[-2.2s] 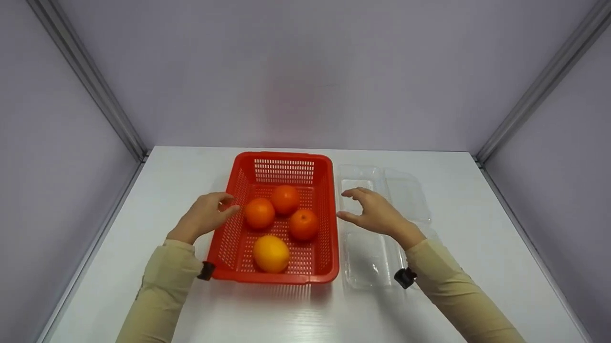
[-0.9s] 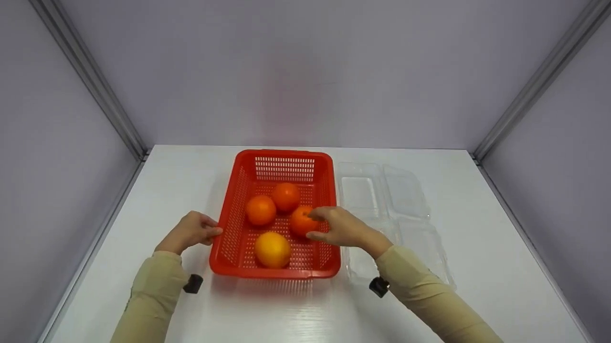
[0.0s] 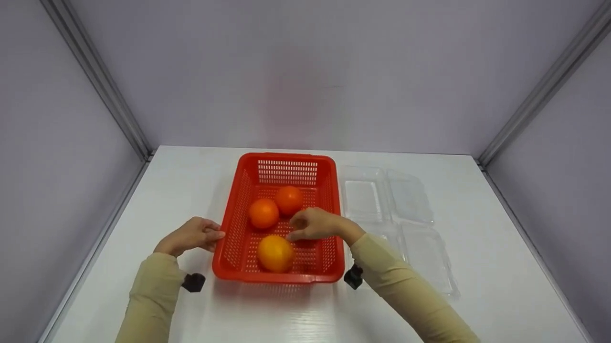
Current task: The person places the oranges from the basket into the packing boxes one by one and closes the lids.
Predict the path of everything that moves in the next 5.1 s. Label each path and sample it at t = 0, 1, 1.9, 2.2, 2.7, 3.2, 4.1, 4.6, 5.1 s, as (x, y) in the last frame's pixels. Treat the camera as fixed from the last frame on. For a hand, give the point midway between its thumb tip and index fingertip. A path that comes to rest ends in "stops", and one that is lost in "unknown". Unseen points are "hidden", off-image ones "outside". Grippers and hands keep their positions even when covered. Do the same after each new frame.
large yellow-orange fruit: (275, 253) (275, 253) (275, 253) (275, 253) (278, 255) (274, 255) (280, 247) (280, 237) (286, 238)
right hand: (289, 231) (280, 234) (274, 244) (275, 245) (274, 248) (274, 249) (280, 241) (284, 236) (290, 237)

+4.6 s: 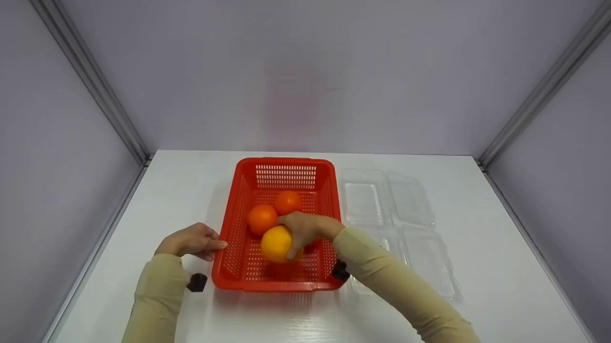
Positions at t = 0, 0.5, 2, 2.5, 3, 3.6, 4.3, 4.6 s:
large yellow-orange fruit: (279, 244) (285, 245) (299, 246) (307, 242) (313, 237) (322, 233) (337, 230) (342, 230)
right hand: (283, 242) (289, 243) (296, 248) (304, 243) (311, 237) (320, 233) (333, 230) (338, 230)

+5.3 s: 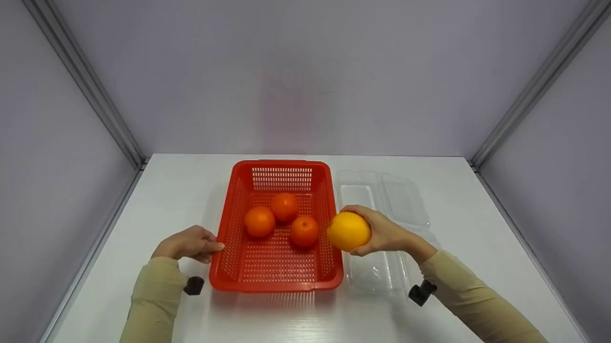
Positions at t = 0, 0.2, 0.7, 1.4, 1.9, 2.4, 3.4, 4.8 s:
large yellow-orange fruit: (348, 232) (353, 232) (358, 234) (365, 237) (369, 240) (369, 248) (370, 257) (367, 268)
right hand: (345, 231) (348, 232) (353, 234) (361, 237) (365, 240) (366, 247) (369, 256) (365, 267)

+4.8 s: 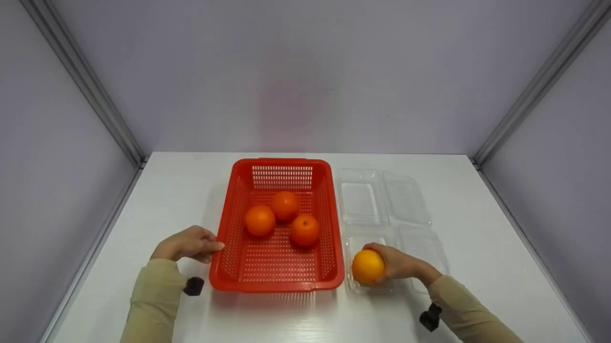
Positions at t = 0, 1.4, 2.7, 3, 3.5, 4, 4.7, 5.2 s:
right hand: (367, 266) (362, 246) (361, 233) (358, 233) (348, 234) (341, 231) (329, 228) (323, 219)

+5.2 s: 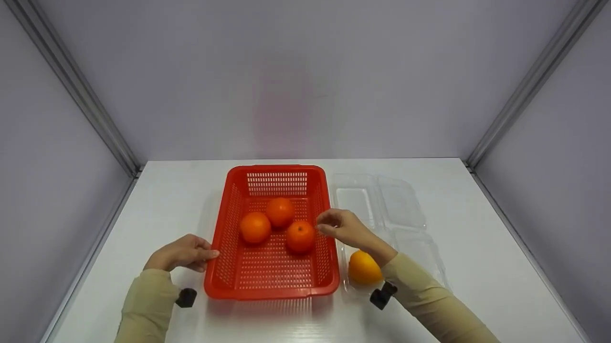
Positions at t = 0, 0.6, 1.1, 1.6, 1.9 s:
right hand: (318, 224) (309, 218) (304, 215) (301, 214) (298, 214)

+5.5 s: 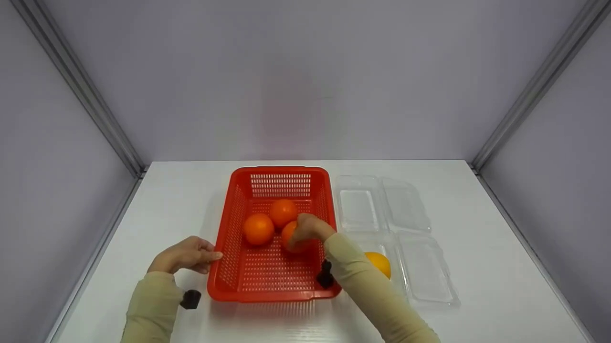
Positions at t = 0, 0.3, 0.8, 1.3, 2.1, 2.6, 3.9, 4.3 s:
deep orange fruit with stem mark: (295, 237) (294, 235) (290, 231) (288, 235) (294, 235) (298, 237) (313, 234) (316, 232)
right hand: (295, 237) (293, 237) (290, 234) (287, 235) (293, 236) (296, 236) (311, 234) (315, 232)

